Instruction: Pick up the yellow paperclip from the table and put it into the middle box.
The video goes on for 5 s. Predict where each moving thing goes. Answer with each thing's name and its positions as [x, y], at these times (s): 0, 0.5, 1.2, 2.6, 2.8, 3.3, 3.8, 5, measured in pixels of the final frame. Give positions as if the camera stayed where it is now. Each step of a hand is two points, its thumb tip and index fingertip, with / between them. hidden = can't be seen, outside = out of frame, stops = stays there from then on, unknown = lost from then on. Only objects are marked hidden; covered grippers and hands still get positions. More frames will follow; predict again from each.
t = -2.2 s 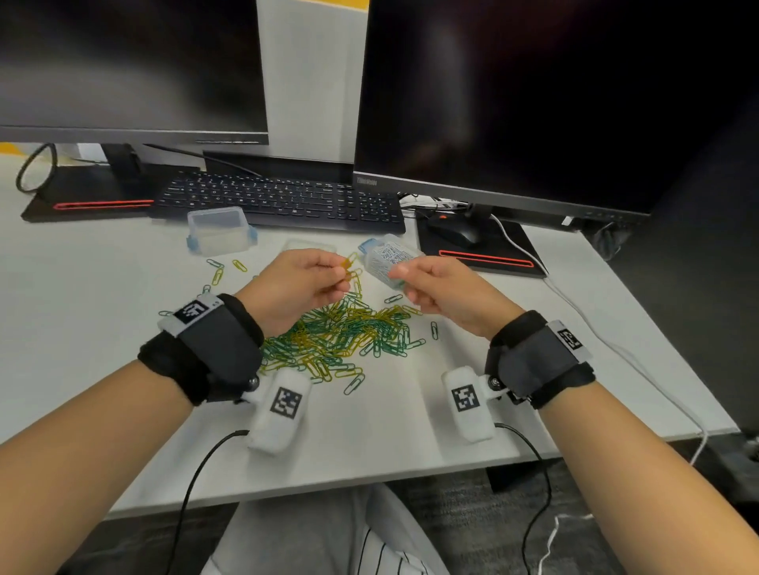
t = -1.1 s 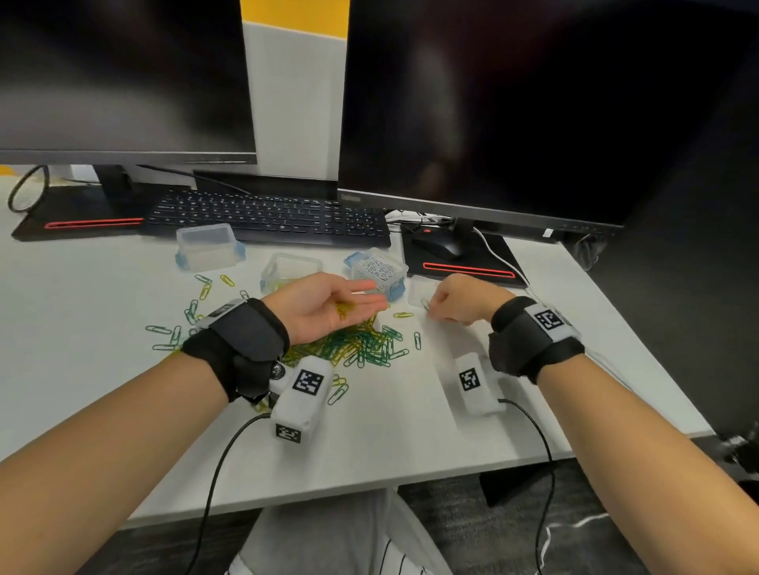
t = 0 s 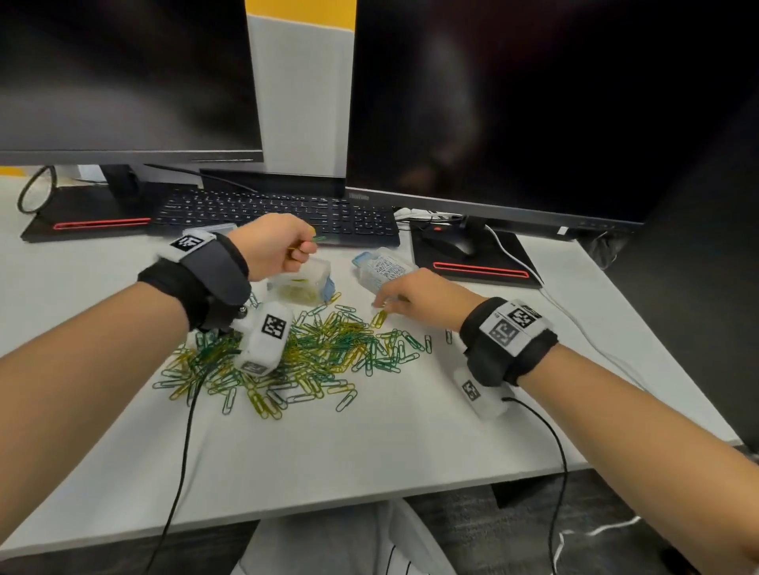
pile of green and yellow paperclips: [302, 356] [302, 356] [302, 356] [302, 356] [302, 356] [302, 356] [302, 356] [276, 348]
yellow paperclip: [379, 318] [358, 314] hidden [216, 225] [223, 219] hidden hidden hidden
left hand: [308, 239]/[303, 232] [300, 253]/[304, 263] [267, 215]/[276, 222] [273, 281]/[284, 263] [276, 282]/[284, 269] [281, 284]/[287, 276] [278, 222]/[283, 232] [276, 350]/[275, 335]
right hand: [384, 307]/[377, 306] [383, 320]/[391, 320] [302, 253]/[299, 260] [305, 272]/[308, 271] [311, 270]/[313, 270] [307, 286]/[305, 292] [311, 253]/[312, 250] [305, 353]/[300, 329]

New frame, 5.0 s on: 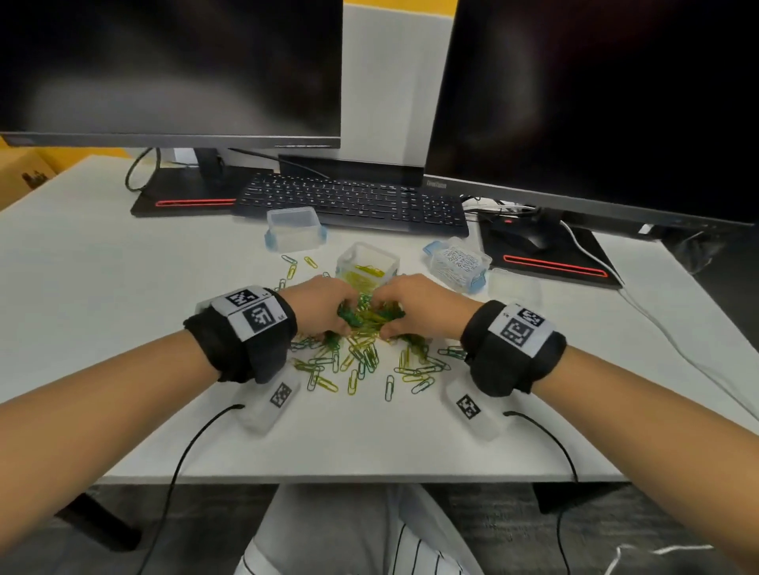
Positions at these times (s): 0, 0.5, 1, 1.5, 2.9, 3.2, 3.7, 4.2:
pile of green and yellow paperclips: [368, 326] [295, 330] stops
left hand: [353, 329]/[352, 315] [329, 390]/[328, 383] [335, 386]/[340, 373] [291, 295]/[299, 284] [269, 326]/[284, 323] [299, 360]/[297, 354] [295, 352]/[297, 352] [293, 309]/[310, 318]
right hand: [380, 335]/[374, 311] [354, 380]/[340, 378] [362, 325]/[345, 320] [362, 345]/[373, 348] [348, 306]/[348, 308] [332, 350]/[341, 342] [348, 345]/[359, 347] [336, 312]/[326, 325]

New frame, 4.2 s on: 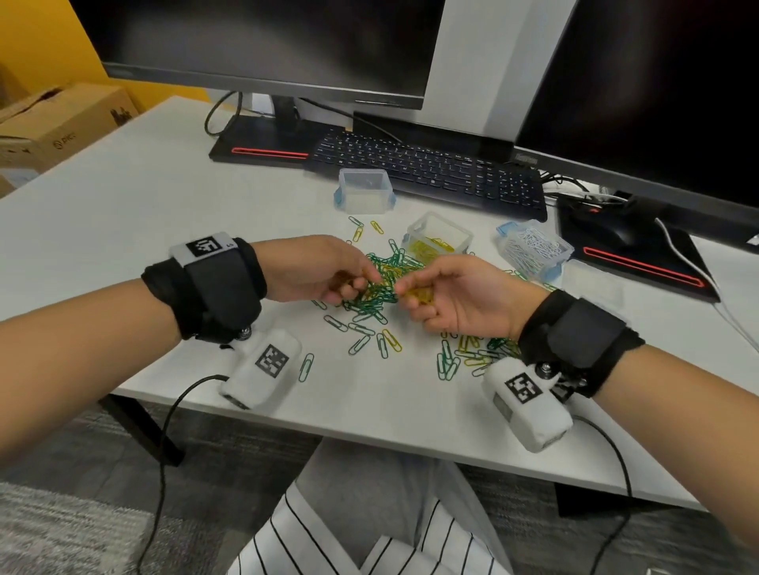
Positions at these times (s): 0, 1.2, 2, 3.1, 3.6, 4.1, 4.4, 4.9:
pile of green and yellow paperclips: [385, 296] [385, 296] [376, 278] [443, 297] stops
few yellow paperclips: [421, 293] [469, 205] hidden hidden hidden hidden hidden hidden
left hand: [362, 272]/[378, 283] [409, 178]/[413, 186] [355, 301]/[352, 280] [325, 300]/[316, 294] [300, 252]/[311, 258] [332, 273]/[322, 275] [337, 287]/[323, 279] [346, 278]/[322, 279]
right hand: [407, 280]/[396, 292] [454, 198]/[468, 193] [368, 299]/[365, 273] [365, 293]/[375, 288] [338, 294]/[347, 292] [393, 261]/[384, 256] [401, 256]/[382, 260] [378, 303]/[397, 292]

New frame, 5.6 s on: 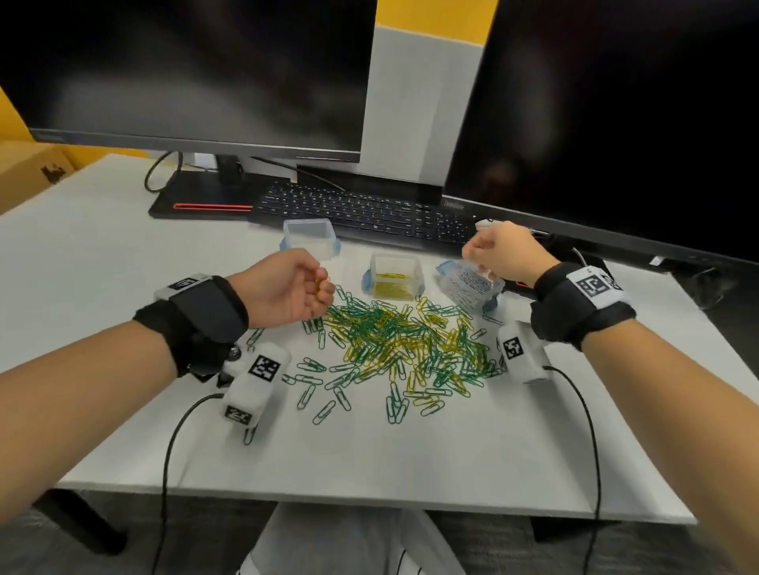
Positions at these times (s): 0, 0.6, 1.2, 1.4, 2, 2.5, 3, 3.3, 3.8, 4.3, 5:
pile of green and yellow paperclips: [401, 344] [401, 344] [401, 344] [401, 344] [401, 344] [401, 344] [401, 344] [401, 344] [380, 349] [401, 357] [401, 357]
few yellow paperclips: hidden hidden [296, 278] [282, 271] hidden hidden [385, 251] hidden hidden hidden hidden
left hand: [326, 271]/[322, 274] [336, 335]/[334, 333] [299, 269]/[303, 275] [285, 259]/[299, 262] [305, 267]/[290, 275] [318, 259]/[314, 269] [399, 238]/[409, 243] [392, 231]/[408, 233] [306, 328]/[311, 310] [315, 291]/[308, 294] [323, 288]/[307, 302]
right hand: [470, 252]/[469, 264] [362, 342]/[359, 343] [338, 249]/[328, 253] [323, 259]/[321, 271] [317, 278]/[330, 280] [337, 249]/[356, 261] [410, 263]/[405, 258] [409, 252]/[405, 261] [344, 338]/[335, 318] [408, 288]/[392, 295] [361, 333]/[365, 331]

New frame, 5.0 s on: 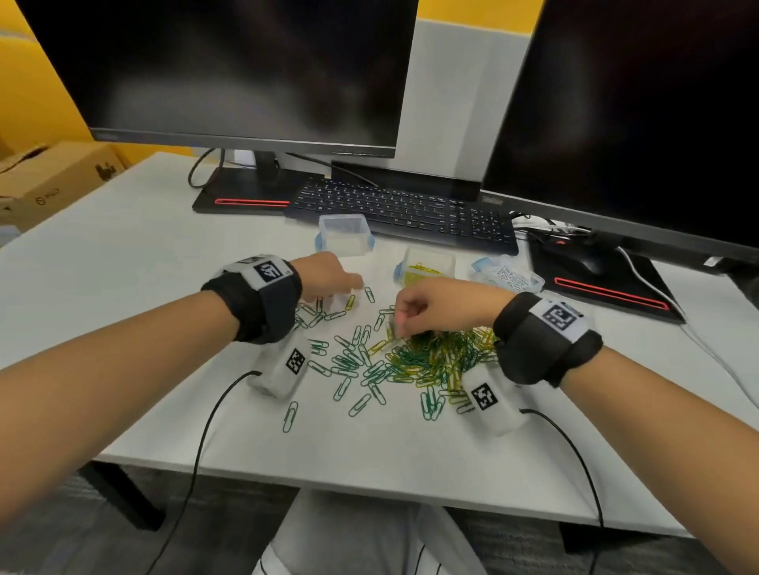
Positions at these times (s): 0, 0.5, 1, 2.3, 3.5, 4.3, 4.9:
small bunch of yellow paperclips: hidden hidden hidden [413, 316] hidden [457, 307] [478, 292]
left hand: [358, 282]/[342, 296] [364, 276]/[362, 286] [394, 322]/[377, 323] [418, 288]/[436, 299] [500, 337]/[491, 331] [461, 290]/[480, 293] [483, 265]/[517, 289]
right hand: [396, 328]/[400, 326] [377, 328]/[400, 323] [434, 290]/[423, 293] [447, 293]/[443, 294] [577, 310]/[561, 321] [498, 293]/[505, 301] [483, 287]/[483, 283]

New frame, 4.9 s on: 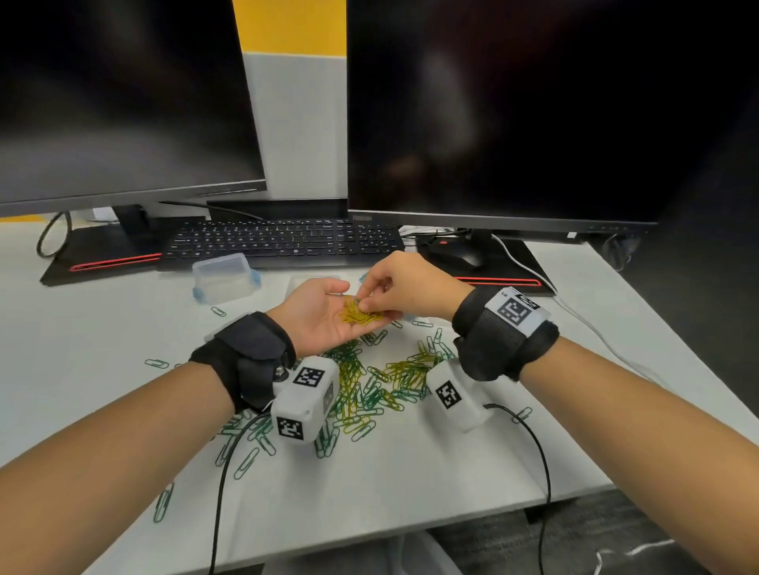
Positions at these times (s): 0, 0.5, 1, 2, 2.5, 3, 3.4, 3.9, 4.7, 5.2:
small bunch of yellow paperclips: [357, 312] [362, 310] [322, 279] hidden hidden hidden hidden hidden hidden hidden
tangled yellow paperclips: hidden hidden hidden hidden [396, 333] [390, 306] [338, 254] [279, 229] [306, 249] [301, 242]
yellow paperclip: hidden hidden hidden hidden [442, 328] [395, 299] [358, 278] [315, 252] hidden hidden
left hand: [356, 285]/[392, 301] [359, 289]/[397, 299] [317, 255]/[343, 255] [397, 368]/[391, 360] [394, 319]/[407, 317] [388, 300]/[396, 302] [326, 251]/[337, 240] [269, 234]/[274, 222] [301, 258]/[306, 244] [294, 251]/[294, 236]
right hand: [358, 306]/[360, 302] [361, 295]/[361, 295] [375, 238]/[373, 240] [429, 349]/[416, 351] [446, 326]/[435, 317] [394, 310]/[403, 326] [345, 264]/[348, 275] [324, 252]/[314, 267] [315, 245]/[309, 245] [313, 246]/[307, 240]

